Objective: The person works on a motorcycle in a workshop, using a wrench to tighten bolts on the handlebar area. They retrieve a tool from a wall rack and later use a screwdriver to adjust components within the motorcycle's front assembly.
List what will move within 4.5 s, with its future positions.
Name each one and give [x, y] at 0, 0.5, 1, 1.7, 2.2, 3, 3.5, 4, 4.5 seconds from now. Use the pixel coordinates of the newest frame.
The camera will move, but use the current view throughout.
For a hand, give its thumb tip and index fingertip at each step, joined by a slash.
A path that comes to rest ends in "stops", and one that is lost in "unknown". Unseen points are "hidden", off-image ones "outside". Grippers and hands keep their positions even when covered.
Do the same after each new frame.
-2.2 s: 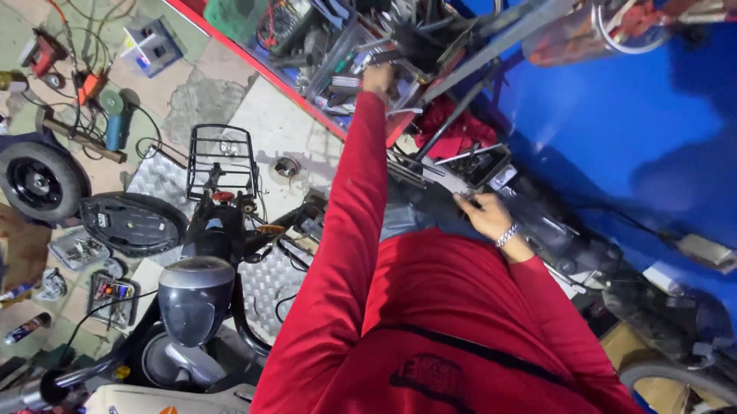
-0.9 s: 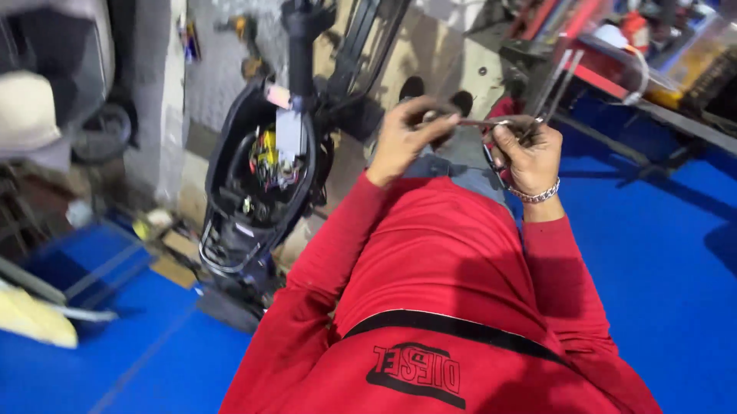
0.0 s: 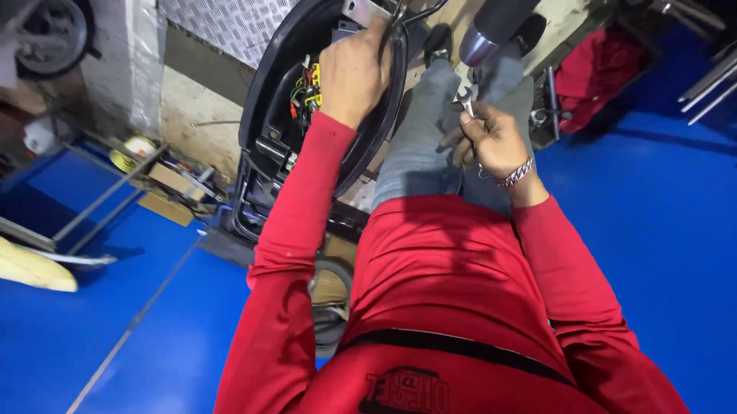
silver combination wrench: [389, 32] [393, 13] hidden hidden hidden hidden hidden hidden hidden
dark steel open-end wrench: [470, 113] [466, 118] [468, 112] [463, 97] [435, 61] hidden hidden [394, 31] [404, 33]
left hand: [389, 38]/[380, 34] [371, 42]/[377, 24] [366, 41]/[374, 25] [376, 34]/[378, 17] [364, 42]/[372, 8] [366, 43]/[369, 16] [366, 41]/[360, 46] [368, 46]/[355, 56] [370, 42]/[361, 58]
right hand: [462, 115]/[457, 117] [464, 121]/[454, 112] [469, 114]/[457, 103] [467, 105]/[457, 86] [425, 57]/[421, 54] [379, 36]/[377, 28] [381, 31]/[371, 28] [382, 27]/[388, 48] [410, 33]/[402, 45]

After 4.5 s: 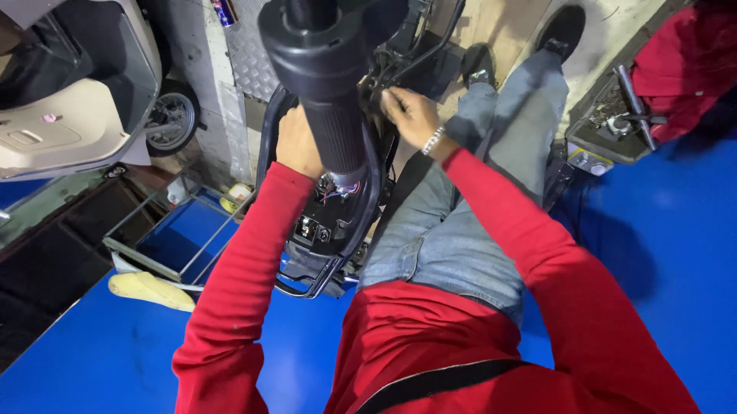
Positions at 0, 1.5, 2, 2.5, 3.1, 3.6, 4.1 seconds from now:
silver combination wrench: hidden [373, 85] [357, 91] [362, 93] hidden hidden hidden
dark steel open-end wrench: [382, 92] [384, 43] [383, 42] [384, 37] [381, 36] [399, 45] [407, 52]
left hand: [331, 119]/[327, 135] [364, 95]/[375, 107] [353, 99]/[368, 111] [358, 98]/[371, 110] [362, 100]/[371, 112] [376, 115]/[381, 118] [370, 101]/[383, 113]
right hand: [386, 93]/[385, 102] [387, 52]/[405, 33] [388, 47]/[403, 29] [379, 41]/[394, 19] [386, 42]/[392, 22] [390, 50]/[403, 47] [408, 36]/[422, 40]

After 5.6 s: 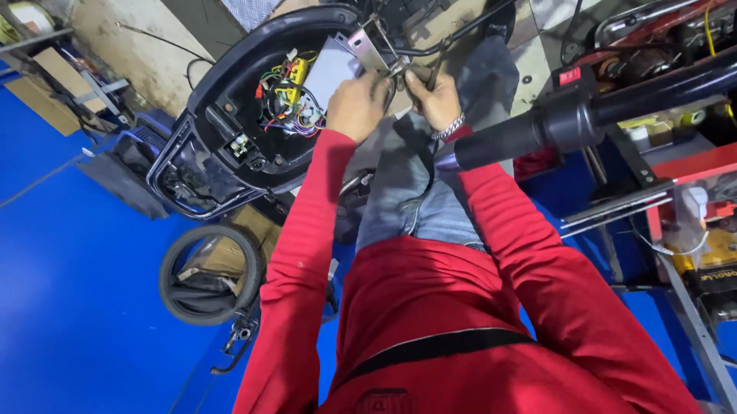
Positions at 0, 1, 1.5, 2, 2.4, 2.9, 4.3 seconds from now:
silver combination wrench: [389, 72] [349, 106] [359, 106] [335, 92] [344, 60] [360, 43] [354, 50]
dark steel open-end wrench: [435, 69] [425, 57] [429, 59] [425, 48] [428, 50] [439, 50] [432, 64]
left hand: [386, 82]/[383, 83] [344, 115]/[342, 122] [354, 115]/[349, 124] [342, 102]/[348, 96] [370, 56]/[370, 64] [390, 44]/[383, 34] [376, 54]/[377, 48]
right hand: [406, 72]/[402, 84] [404, 60]/[414, 85] [400, 63]/[403, 60] [401, 59]/[399, 76] [403, 63]/[402, 81] [411, 65]/[413, 78] [425, 67]/[446, 55]

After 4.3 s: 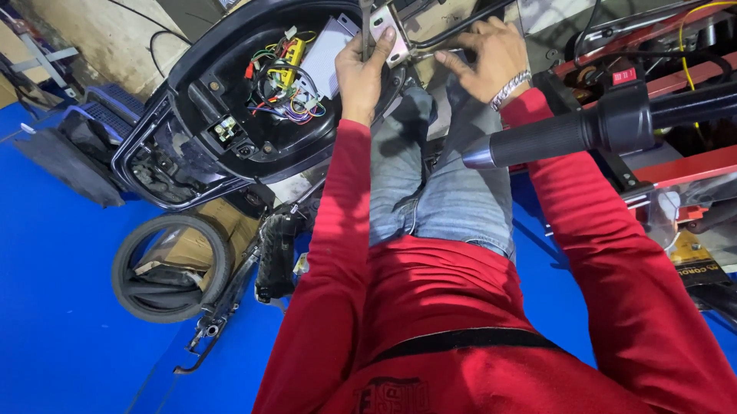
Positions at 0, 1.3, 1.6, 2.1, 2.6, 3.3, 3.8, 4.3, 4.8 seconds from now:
silver combination wrench: [366, 28] [368, 27] [367, 26] [367, 26] [368, 28] [366, 28] [366, 29] [367, 30] [389, 26]
dark steel open-end wrench: [442, 52] [457, 39] [447, 55] [444, 61] [447, 55] [455, 41] [457, 39] [460, 34] [461, 28]
left hand: [390, 34]/[389, 28] [392, 29]/[389, 20] [391, 28]/[389, 18] [390, 32]/[388, 18] [391, 31]/[389, 21] [390, 36]/[389, 25] [390, 35]/[387, 24] [392, 36]/[389, 24] [378, 41]/[374, 30]
right hand: [436, 54]/[455, 44] [446, 29]/[453, 41] [442, 47]/[449, 51] [435, 54]/[442, 59] [439, 47]/[445, 53] [468, 19]/[463, 39] [438, 37]/[444, 44] [432, 38]/[447, 29] [428, 38]/[444, 36]

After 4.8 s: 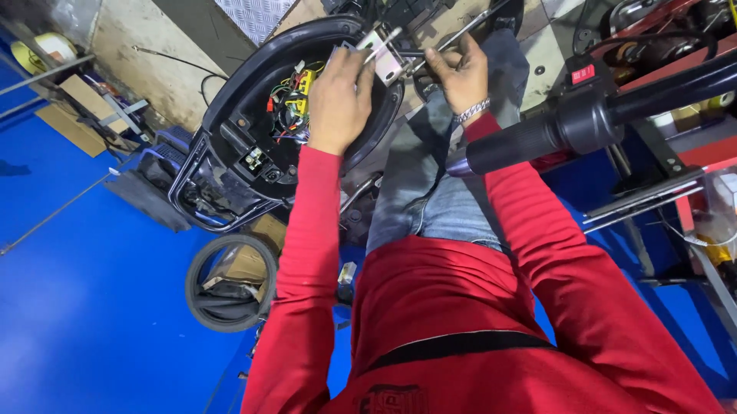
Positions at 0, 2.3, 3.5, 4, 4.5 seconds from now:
silver combination wrench: [379, 48] hidden [465, 54] [437, 97] [497, 49]
dark steel open-end wrench: [458, 34] [499, 44] [459, 26] [465, 7] [483, 10]
left hand: [370, 64]/[367, 54] [441, 42]/[442, 36] [468, 31]/[462, 32] [441, 105]/[429, 104] [495, 42]/[504, 34]
right hand: [426, 49]/[443, 44] [489, 47]/[496, 45] [487, 18]/[484, 6] [475, 2]/outside [480, 9]/outside

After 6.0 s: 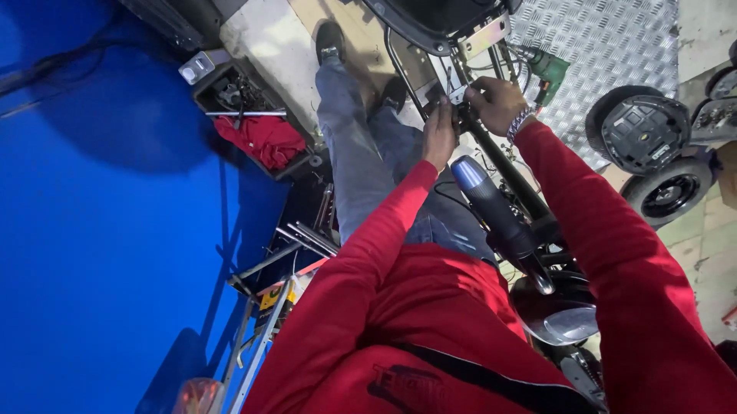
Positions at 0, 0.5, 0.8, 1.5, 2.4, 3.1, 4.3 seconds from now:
silver combination wrench: [447, 100] [453, 95] [456, 90] [460, 84] [458, 80] [458, 80] [403, 112]
dark steel open-end wrench: [468, 83] [467, 81] [468, 78] [470, 82] [470, 76] [465, 69] [471, 66]
left hand: [438, 98]/[453, 119] [452, 89]/[465, 98] [458, 89]/[465, 97] [461, 84]/[473, 97] [458, 93]/[475, 108] [458, 87]/[468, 102] [406, 109]/[418, 122]
right hand: [468, 88]/[468, 88] [469, 87]/[469, 87] [468, 84]/[470, 86] [470, 87]/[471, 89] [465, 92]/[470, 95] [456, 89]/[475, 93] [477, 105]/[481, 90]

